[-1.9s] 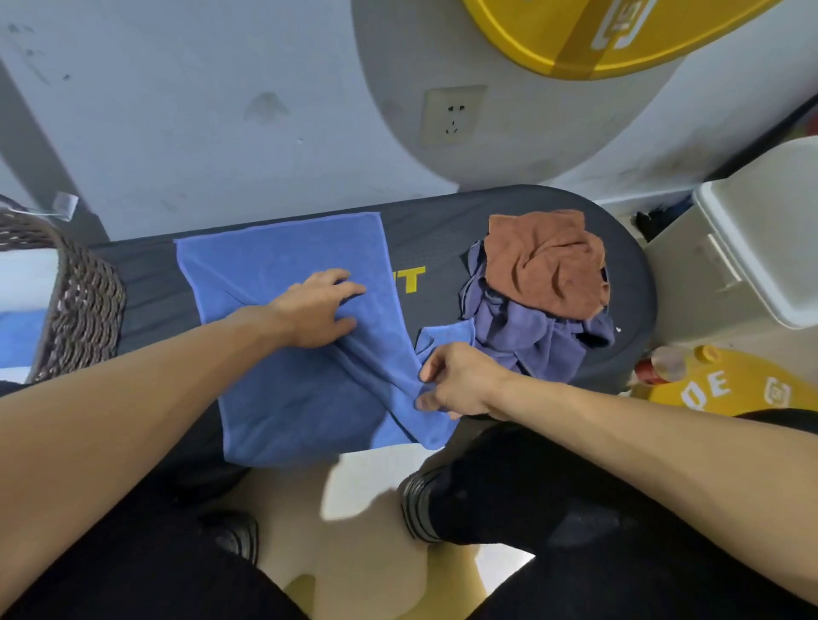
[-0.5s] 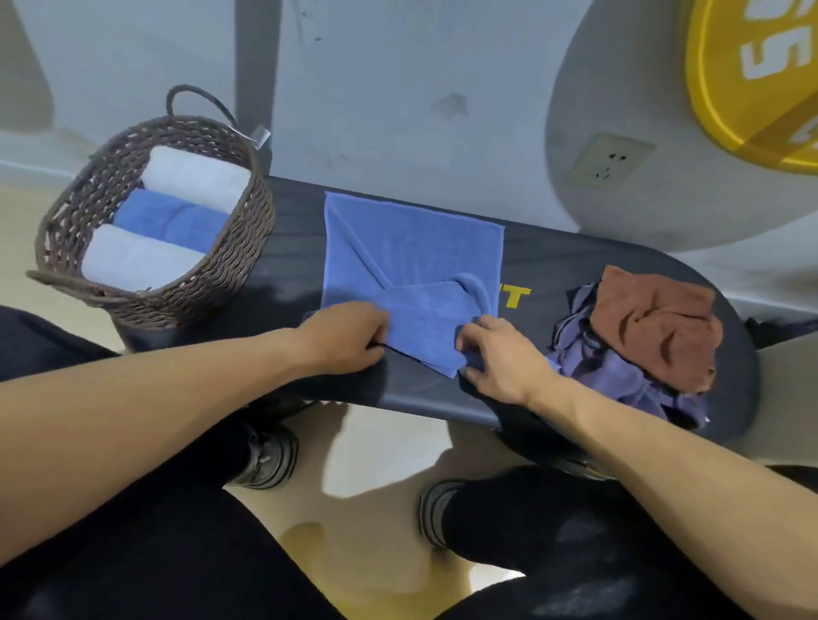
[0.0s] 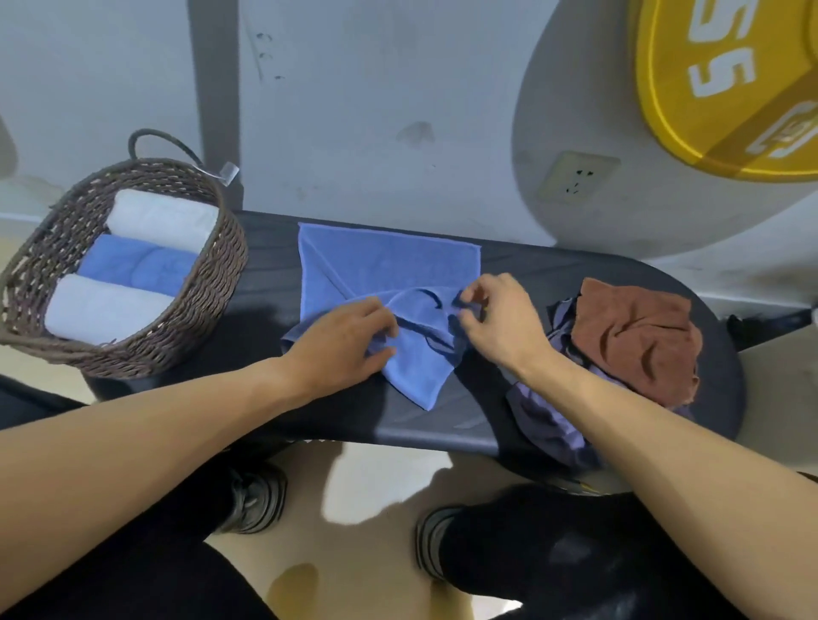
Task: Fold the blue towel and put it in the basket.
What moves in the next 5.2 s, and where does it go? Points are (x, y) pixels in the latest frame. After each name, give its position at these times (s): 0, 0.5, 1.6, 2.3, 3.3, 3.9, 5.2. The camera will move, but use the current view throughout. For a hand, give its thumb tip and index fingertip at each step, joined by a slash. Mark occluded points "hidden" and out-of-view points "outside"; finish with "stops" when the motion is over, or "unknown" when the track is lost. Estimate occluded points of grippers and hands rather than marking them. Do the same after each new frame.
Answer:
blue towel: (390, 297) (385, 307) (387, 345) (381, 331) (361, 342) (351, 334) (344, 319)
left hand: (388, 350)/(389, 334) (427, 386)/(419, 382) (372, 399)/(353, 410) (317, 354)/(291, 339) (250, 446)/(228, 447) (260, 414)/(249, 424) (240, 374)/(233, 394)
right hand: (468, 312)/(465, 302) (438, 358)/(439, 345) (464, 448)/(480, 457) (436, 296)/(455, 281) (334, 329)/(333, 291) (312, 259)/(325, 265) (325, 219)/(343, 228)

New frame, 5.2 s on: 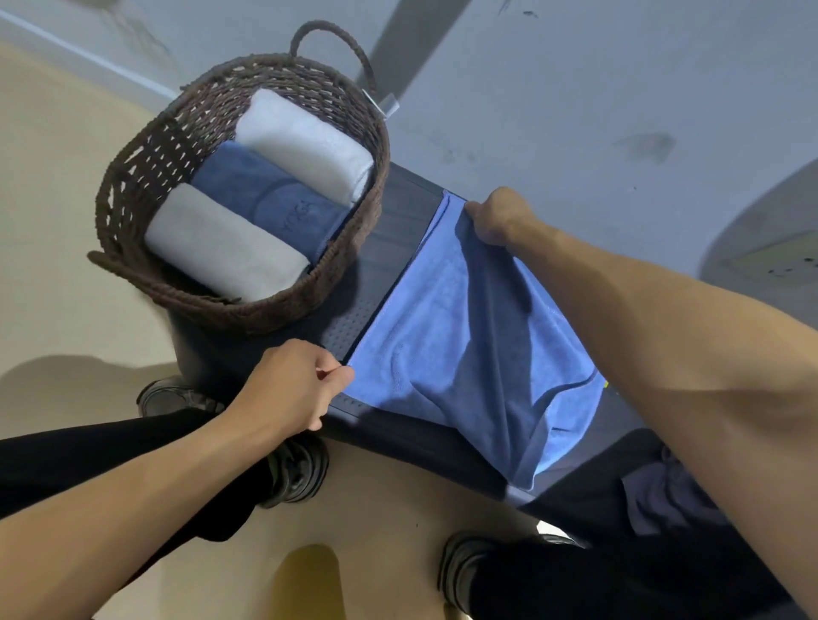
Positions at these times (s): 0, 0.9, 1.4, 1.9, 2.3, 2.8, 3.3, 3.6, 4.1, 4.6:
blue towel: (470, 335) (465, 334) (462, 334) (478, 339) (475, 365) (481, 371) (474, 367) (473, 366) (466, 366) (463, 363)
left hand: (348, 367)/(336, 389) (331, 366)/(308, 354) (337, 367)/(312, 379) (341, 364)/(333, 370) (319, 383)/(307, 389) (384, 355)/(372, 348) (408, 379)/(416, 349) (473, 271)/(470, 271) (517, 285)/(524, 270) (514, 264)/(515, 254)
right hand: (470, 202)/(487, 218) (446, 201)/(457, 196) (492, 278)/(510, 278) (487, 490)/(505, 476) (546, 527)/(559, 511) (556, 391)/(572, 419) (602, 370)/(604, 382) (603, 341)/(606, 365) (618, 317)/(612, 316) (610, 314)/(608, 313)

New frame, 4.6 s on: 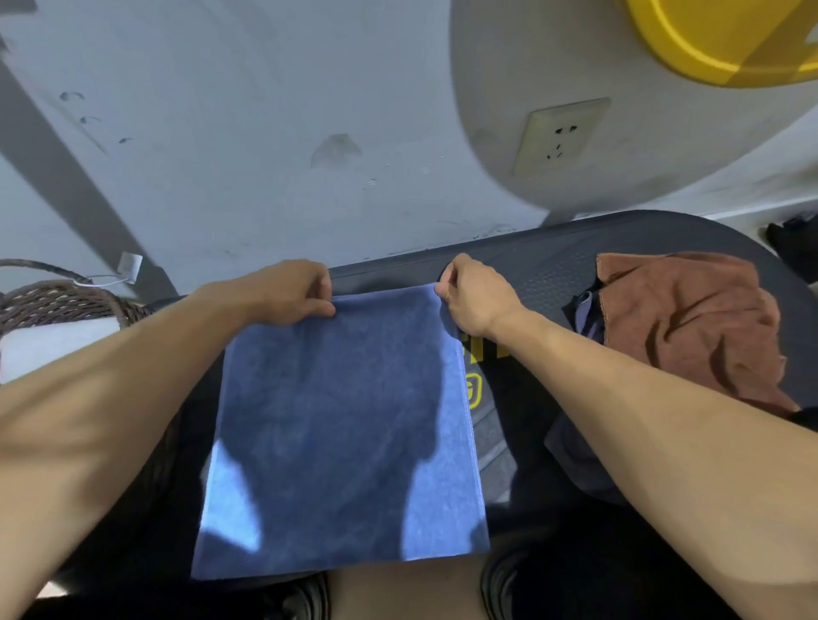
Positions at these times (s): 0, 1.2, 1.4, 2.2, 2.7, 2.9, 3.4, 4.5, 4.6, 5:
blue towel: (341, 428) (349, 427) (348, 428) (346, 425) (345, 413) (359, 393) (354, 407) (348, 410) (349, 408) (350, 399)
left hand: (332, 308)/(323, 302) (238, 314)/(231, 310) (241, 315)/(232, 305) (244, 308)/(230, 315) (242, 298)/(247, 304) (237, 299)/(235, 307) (316, 345)/(317, 349) (382, 530)/(371, 509) (386, 525)/(374, 497) (368, 478)/(366, 499)
right hand: (449, 287)/(448, 287) (434, 284)/(444, 287) (433, 290)/(448, 281) (437, 302)/(442, 283) (430, 281)/(443, 273) (446, 254)/(459, 251) (427, 352)/(437, 349) (429, 504)/(424, 473) (428, 487)/(422, 472) (421, 486)/(417, 458)

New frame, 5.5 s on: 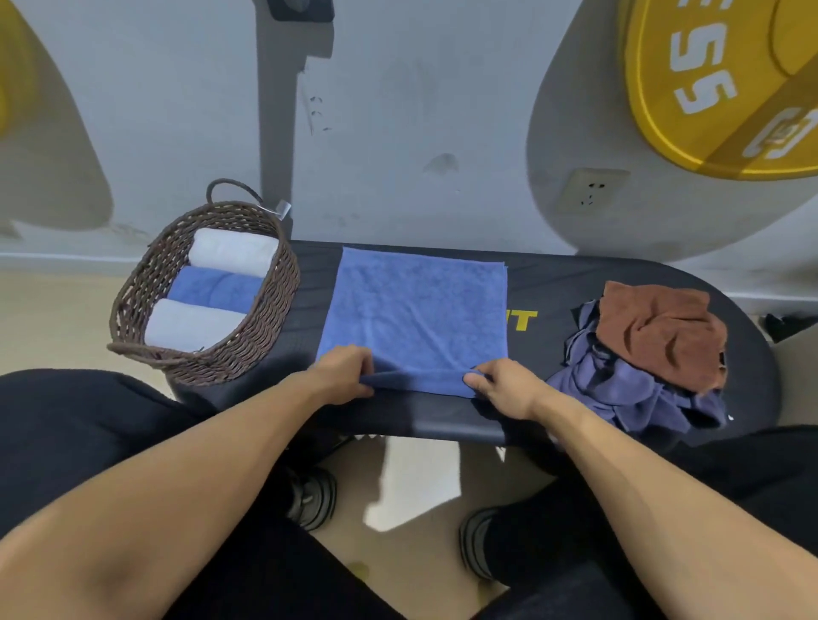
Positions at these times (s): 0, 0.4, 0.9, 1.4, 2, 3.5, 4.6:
blue towel: (415, 322) (432, 363) (432, 354) (429, 346) (432, 370) stops
left hand: (371, 389)/(365, 380) (366, 409)/(340, 401) (362, 359)/(364, 366) (356, 338)/(357, 345) (351, 340)/(350, 340) (343, 359)/(325, 377) (439, 383)/(442, 343)
right hand: (467, 375)/(491, 391) (493, 401)/(528, 415) (506, 372)/(504, 366) (505, 351)/(513, 357) (512, 347)/(519, 359) (515, 377)/(525, 388) (503, 369)/(516, 373)

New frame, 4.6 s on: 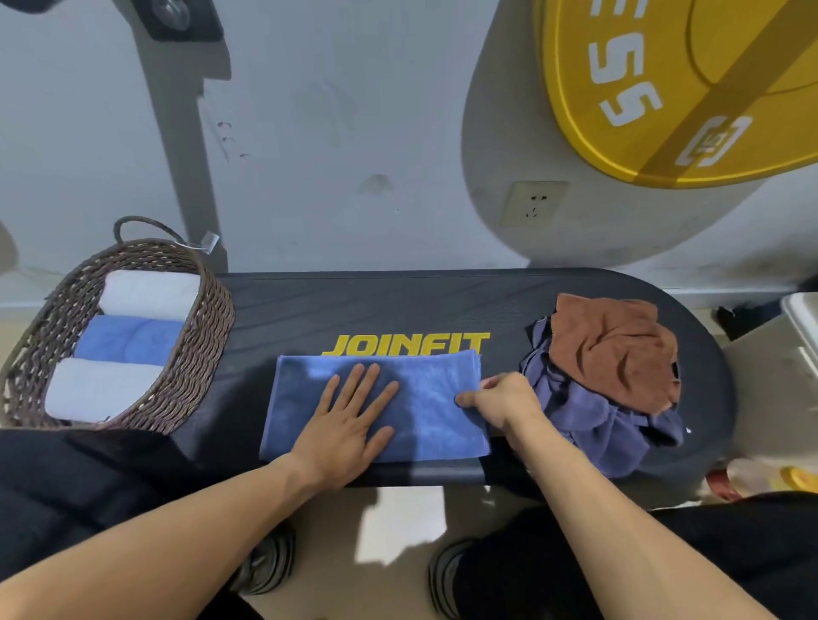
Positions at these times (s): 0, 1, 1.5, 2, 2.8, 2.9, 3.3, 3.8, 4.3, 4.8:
blue towel: (377, 407) (327, 406) (317, 404) (319, 405) (326, 396) (328, 393) (331, 426) (379, 424) (390, 416) (392, 420)
left hand: (388, 424)/(390, 378) (315, 386)/(312, 383) (282, 395)/(285, 392) (302, 410)/(268, 422) (307, 409)/(297, 399) (314, 398)/(318, 383) (335, 418)/(346, 400) (329, 417)/(325, 423) (348, 435)/(329, 437) (371, 431)/(374, 419)
right hand: (456, 401)/(469, 405) (346, 389)/(342, 378) (331, 418)/(340, 391) (331, 429)/(337, 400) (341, 414)/(342, 389) (346, 386)/(349, 347) (372, 434)/(374, 405) (406, 400)/(408, 396) (416, 393)/(428, 386) (414, 398)/(402, 397)

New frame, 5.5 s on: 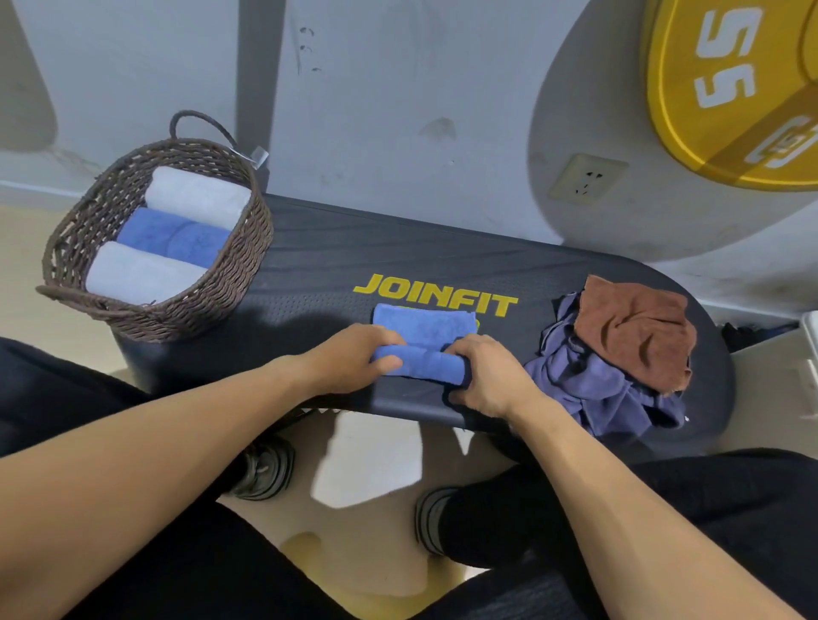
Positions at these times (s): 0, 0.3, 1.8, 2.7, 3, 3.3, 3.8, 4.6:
blue towel: (423, 348) (424, 354) (413, 371) (441, 305) (393, 326) (268, 290) (136, 215) (136, 274)
left hand: (397, 358)/(399, 361) (400, 370)/(388, 351) (381, 367)/(359, 364) (445, 315)/(446, 286) (391, 279)/(395, 260) (271, 226)/(288, 231) (122, 202)/(82, 197) (115, 236)/(102, 228)
right hand: (450, 393)/(447, 368) (453, 375)/(458, 372) (443, 349)/(466, 363) (421, 352)/(434, 276) (381, 340)/(390, 320) (271, 262)/(302, 306) (154, 211)/(179, 209) (145, 271)/(169, 254)

